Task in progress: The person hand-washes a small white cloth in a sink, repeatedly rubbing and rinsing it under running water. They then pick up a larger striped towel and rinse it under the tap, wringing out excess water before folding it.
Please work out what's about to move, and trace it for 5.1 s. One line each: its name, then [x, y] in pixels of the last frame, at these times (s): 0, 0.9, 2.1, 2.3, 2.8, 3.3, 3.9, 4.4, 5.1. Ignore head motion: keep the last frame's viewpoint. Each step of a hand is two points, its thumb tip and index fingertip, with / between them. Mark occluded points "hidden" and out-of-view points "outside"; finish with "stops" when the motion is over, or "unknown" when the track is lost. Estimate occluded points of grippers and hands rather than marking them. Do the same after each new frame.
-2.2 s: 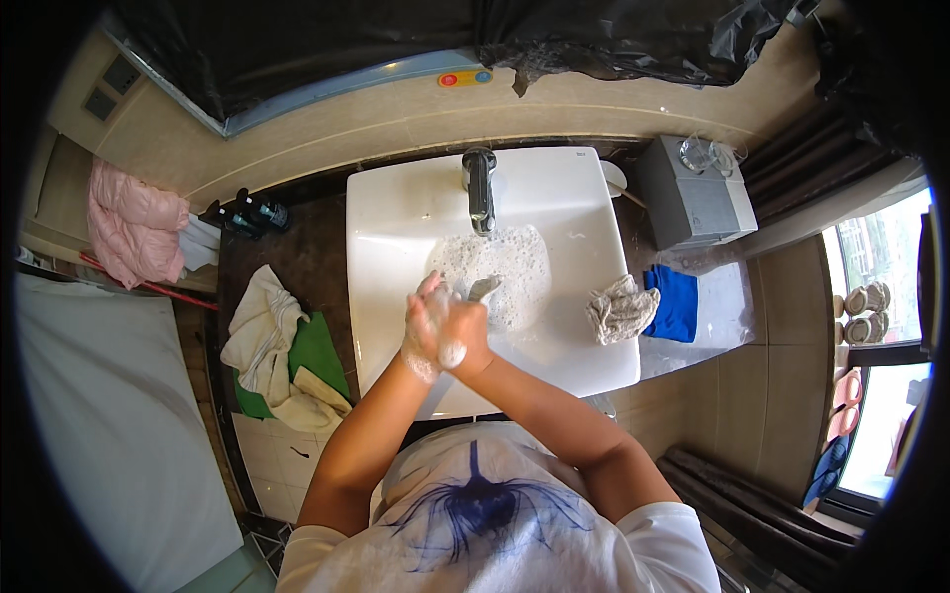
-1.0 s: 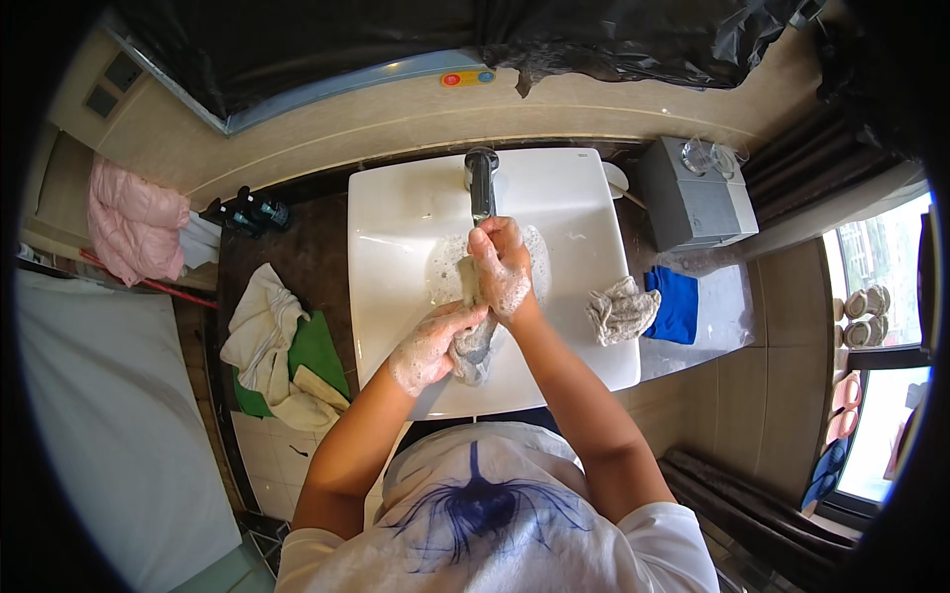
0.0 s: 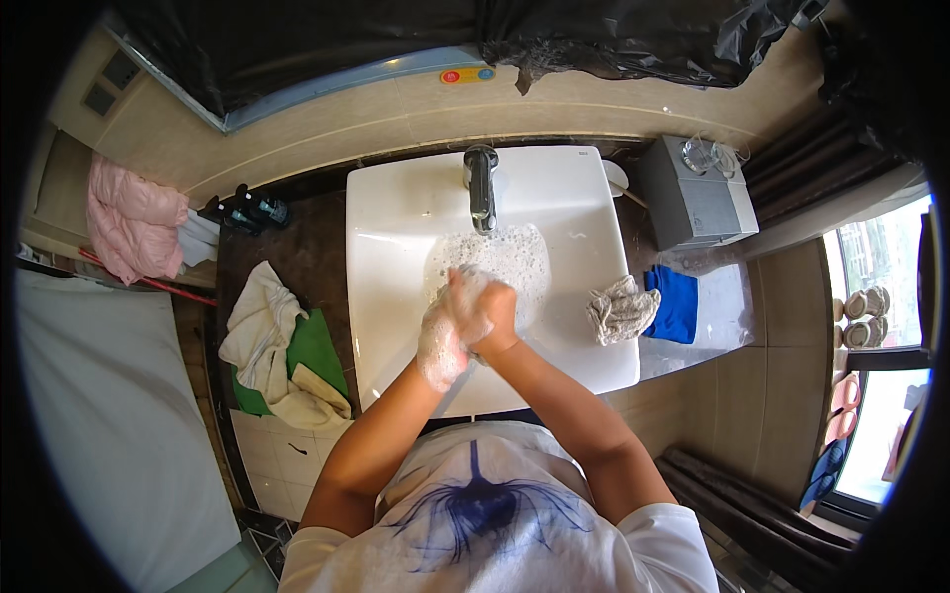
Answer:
small grey wet cloth: [465, 304] [467, 305] [448, 311] [449, 318] [461, 311] [447, 316] [459, 312] [475, 296] [463, 308]
left hand: [450, 285]/[481, 280] [433, 278]/[473, 270] [425, 283]/[460, 280] [436, 278]/[474, 268] [439, 280]/[467, 280] [416, 286]/[460, 273] [423, 297]/[462, 273] [444, 275]/[459, 276] [427, 284]/[470, 267]
right hand: [452, 279]/[462, 290] [449, 270]/[459, 282] [432, 286]/[449, 276] [443, 284]/[458, 282] [452, 285]/[465, 292] [436, 287]/[445, 286] [429, 304]/[446, 315] [492, 245]/[496, 251] [439, 288]/[457, 298]

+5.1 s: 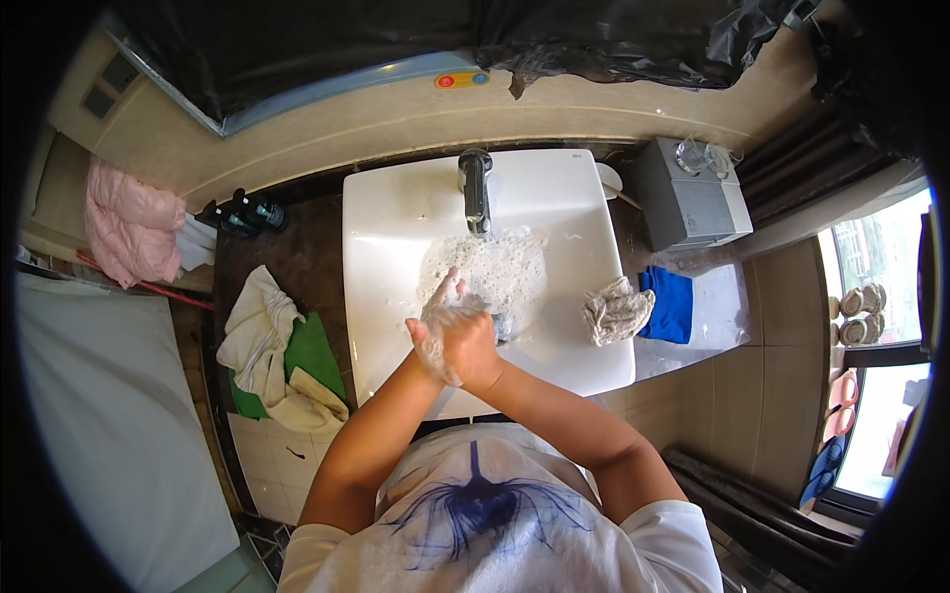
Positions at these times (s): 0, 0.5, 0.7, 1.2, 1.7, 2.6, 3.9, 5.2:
small grey wet cloth: [457, 310] [461, 301] [475, 287] [474, 326] [463, 304] [487, 315] [621, 267] [593, 269]
cream striped towel: [267, 347] [267, 347] [267, 347] [267, 347] [267, 347] [267, 347] [267, 347] [248, 364]
left hand: [421, 287]/[463, 270] [439, 294]/[465, 277] [433, 284]/[456, 270] [440, 283]/[480, 272] [446, 282]/[467, 267] [468, 274]/[500, 273] [597, 278]/[599, 255] [278, 401]/[268, 396]
right hand: [433, 291]/[450, 301] [485, 286]/[488, 289] [499, 248]/[488, 243] [455, 271]/[466, 276] [460, 266]/[479, 271] [481, 266]/[489, 274] [642, 251]/[651, 241] [298, 393]/[306, 388]

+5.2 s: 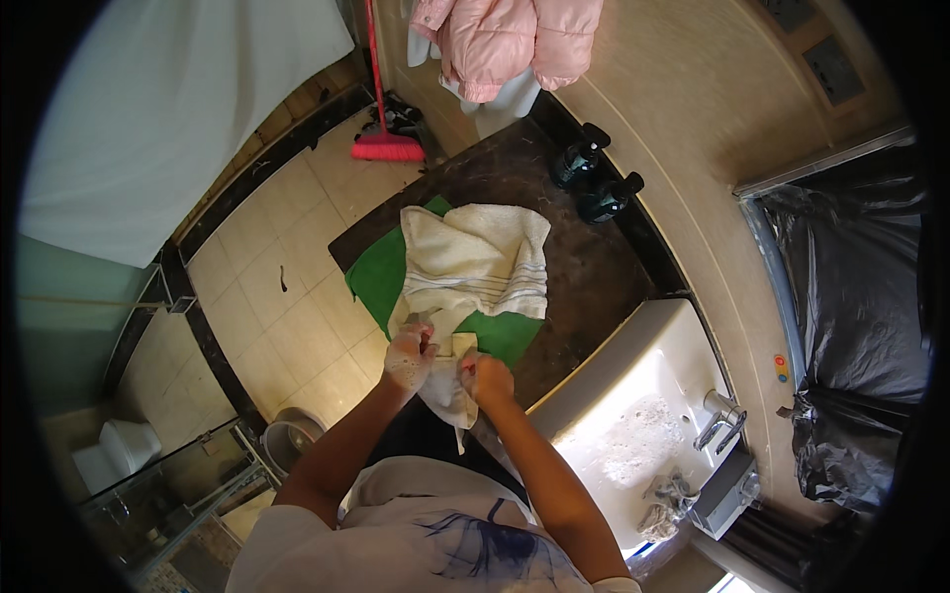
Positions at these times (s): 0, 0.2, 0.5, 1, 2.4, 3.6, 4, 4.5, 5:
cream striped towel: [463, 292] [466, 291] [482, 295] [501, 342] [746, 512] [656, 429] [651, 425] [644, 418] [673, 448]
left hand: [438, 347]/[432, 328] [474, 357]/[471, 336] [499, 377]/[501, 355] [462, 301]/[466, 280] [718, 461]/[727, 427] [632, 464]/[648, 434] [624, 458]/[635, 428] [626, 448]/[637, 421] [670, 476]/[680, 467]
right hand: [463, 361]/[470, 362] [488, 332]/[475, 332] [545, 329]/[522, 302] [524, 380]/[517, 363] [719, 568]/[755, 499] [646, 459]/[671, 440] [644, 455]/[668, 436] [646, 443]/[663, 428] [681, 444]/[681, 442]

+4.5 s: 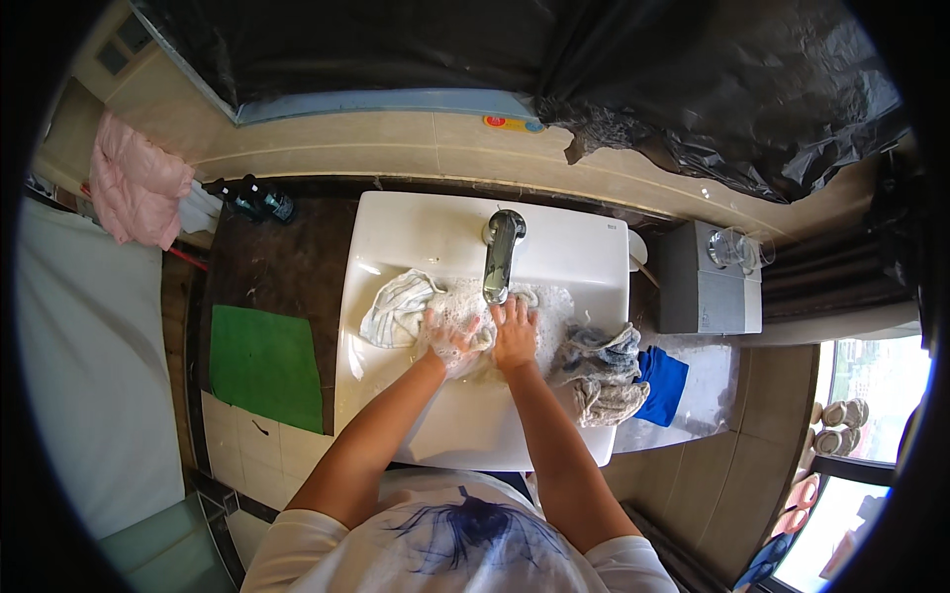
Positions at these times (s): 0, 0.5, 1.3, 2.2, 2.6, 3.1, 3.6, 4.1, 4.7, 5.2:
cream striped towel: [445, 316] [448, 329] [473, 338] [472, 349] [470, 349] [474, 330] [459, 351] [463, 362] [457, 366] [468, 342]
left hand: [481, 351]/[473, 316] [494, 355]/[494, 338] [464, 360]/[467, 340] [465, 324]/[467, 304] [456, 366]/[465, 340] [467, 332]/[469, 313] [466, 317]/[453, 292] [472, 335]/[468, 320] [460, 375]/[463, 353] [474, 324]/[465, 323]
right hand: [497, 330]/[498, 301] [503, 306]/[514, 301] [472, 360]/[475, 327] [495, 323]/[508, 305] [466, 366]/[478, 339] [477, 328]/[492, 316] [473, 366]/[474, 351] [500, 332]/[512, 323] [467, 366]/[472, 361] [482, 318]/[486, 326]

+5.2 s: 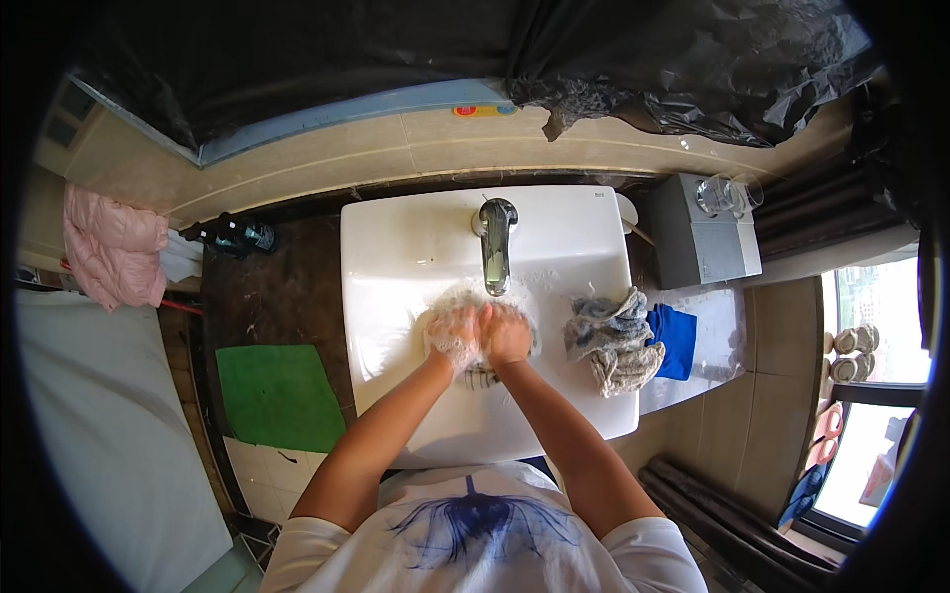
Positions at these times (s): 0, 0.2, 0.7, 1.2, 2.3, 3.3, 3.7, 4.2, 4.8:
cream striped towel: [478, 335] [482, 343] [477, 359] [476, 351] [475, 354] [479, 341] [483, 340] [480, 338] [478, 353]
left hand: [481, 316]/[472, 317] [483, 309]/[476, 306] [476, 335]/[472, 316] [478, 347]/[477, 323] [467, 356]/[474, 332] [478, 315]/[471, 312] [468, 367]/[472, 336] [467, 317]/[448, 288] [470, 362]/[468, 350]
right hand: [488, 309]/[492, 316] [495, 300]/[500, 314] [485, 332]/[489, 311] [483, 338]/[488, 324] [474, 359]/[484, 330] [492, 307]/[503, 295] [470, 374]/[477, 377] [493, 301]/[517, 281] [490, 337]/[496, 328]

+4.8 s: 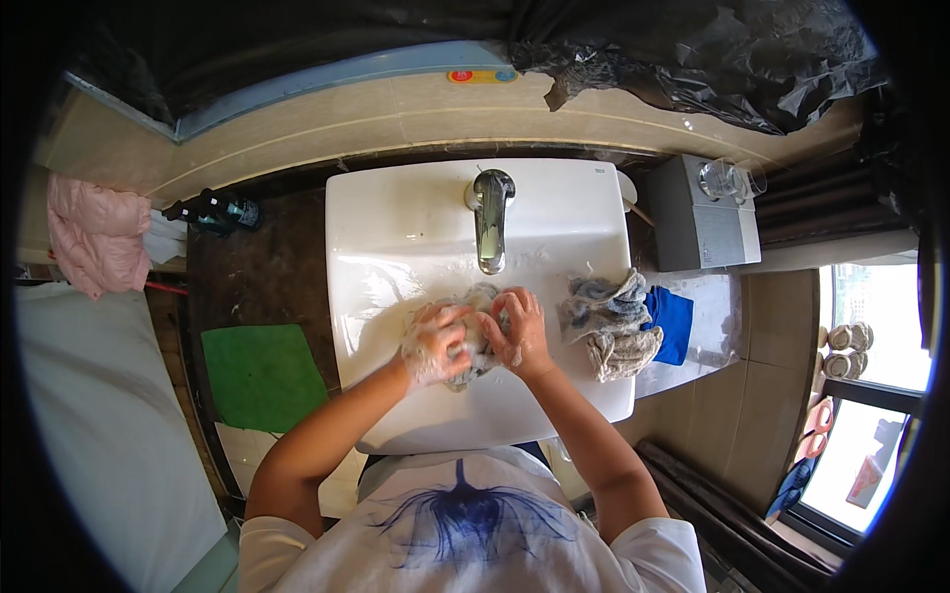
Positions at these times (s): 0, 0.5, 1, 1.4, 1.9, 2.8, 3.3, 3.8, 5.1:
left hand: [460, 344]/[459, 332] [461, 336]/[462, 306] [472, 296]/[462, 266] [463, 311]/[458, 291] [465, 344]/[464, 323] [467, 279]/[449, 274] [462, 347]/[448, 334] [457, 315]/[453, 301] [488, 249]/[492, 268]
right hand: [482, 319]/[488, 308] [471, 329]/[475, 308] [484, 282]/[486, 281] [478, 304]/[488, 280] [471, 337]/[472, 317] [487, 285]/[500, 269] [462, 355]/[464, 331] [468, 296]/[473, 299] [497, 251]/[492, 261]

